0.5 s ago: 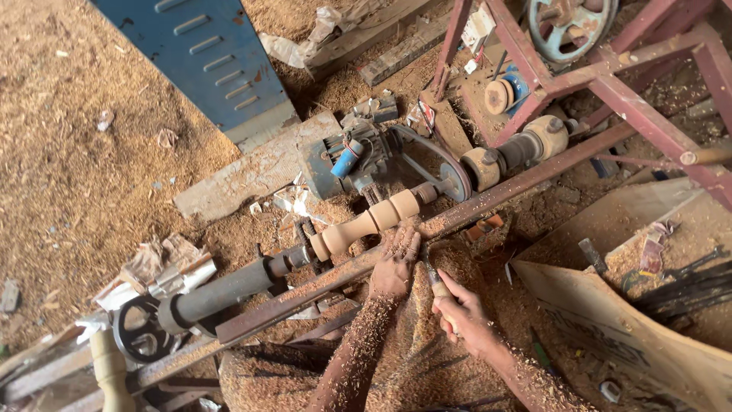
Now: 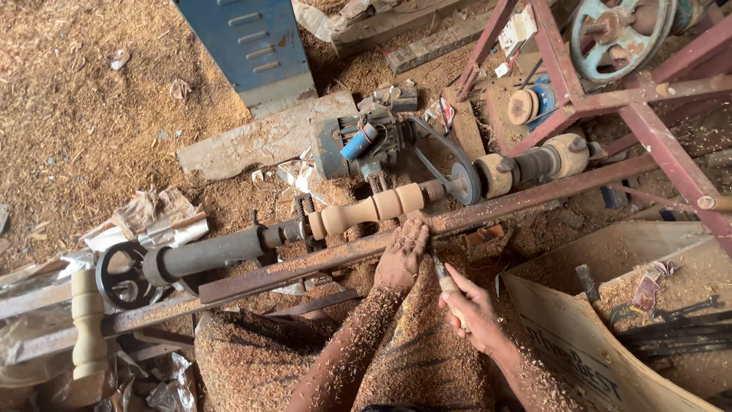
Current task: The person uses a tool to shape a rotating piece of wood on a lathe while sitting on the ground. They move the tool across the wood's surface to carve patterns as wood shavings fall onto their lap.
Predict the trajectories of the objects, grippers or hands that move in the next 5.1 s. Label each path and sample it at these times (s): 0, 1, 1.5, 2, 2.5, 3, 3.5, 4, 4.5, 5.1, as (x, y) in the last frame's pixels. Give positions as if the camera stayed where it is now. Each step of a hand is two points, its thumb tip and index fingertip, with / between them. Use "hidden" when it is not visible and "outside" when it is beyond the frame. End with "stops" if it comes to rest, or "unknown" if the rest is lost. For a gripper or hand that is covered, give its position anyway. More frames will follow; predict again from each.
wood-handled turning chisel: (441, 274) (447, 272) (449, 269) (453, 267) (456, 259) (460, 257) (467, 243) (475, 229) (477, 222) (475, 246)
left hand: (408, 267)/(423, 227) (417, 260)/(427, 224) (416, 258)/(431, 223) (416, 254)/(432, 219) (412, 247)/(432, 217) (420, 251)/(428, 218) (438, 252)/(428, 219) (429, 251)/(431, 214) (433, 234)/(435, 211) (423, 259)/(436, 223)
right hand: (446, 297)/(448, 264) (454, 296)/(454, 264) (457, 294)/(456, 261) (459, 290)/(458, 258) (460, 275)/(461, 255) (468, 271)/(463, 257) (478, 256)/(470, 246) (490, 239)/(478, 219) (493, 233)/(480, 215) (489, 262)/(480, 241)

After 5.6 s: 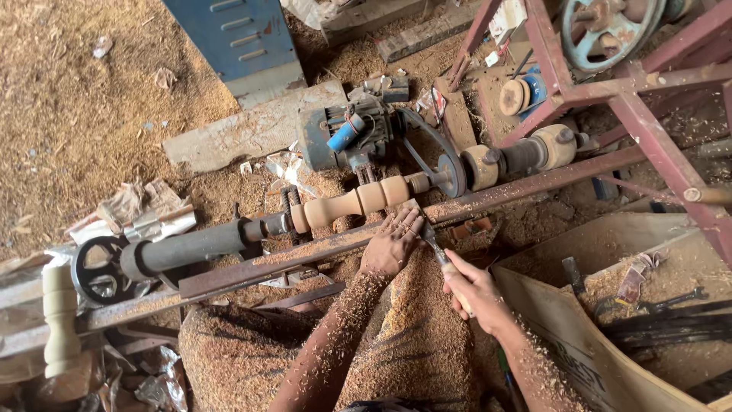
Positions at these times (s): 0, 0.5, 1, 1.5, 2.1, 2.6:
wood-handled turning chisel: (441, 257) (444, 259) (441, 261) (435, 264) (427, 225) (443, 249)
left hand: (426, 246)/(423, 215) (427, 245)/(423, 215) (423, 244)/(423, 216) (407, 244)/(415, 220) (503, 307)/(510, 281) (436, 262)/(434, 239)
right hand: (447, 278)/(447, 251) (450, 277)/(449, 251) (445, 284)/(448, 254) (439, 286)/(445, 259) (433, 277)/(431, 255) (448, 268)/(447, 246)

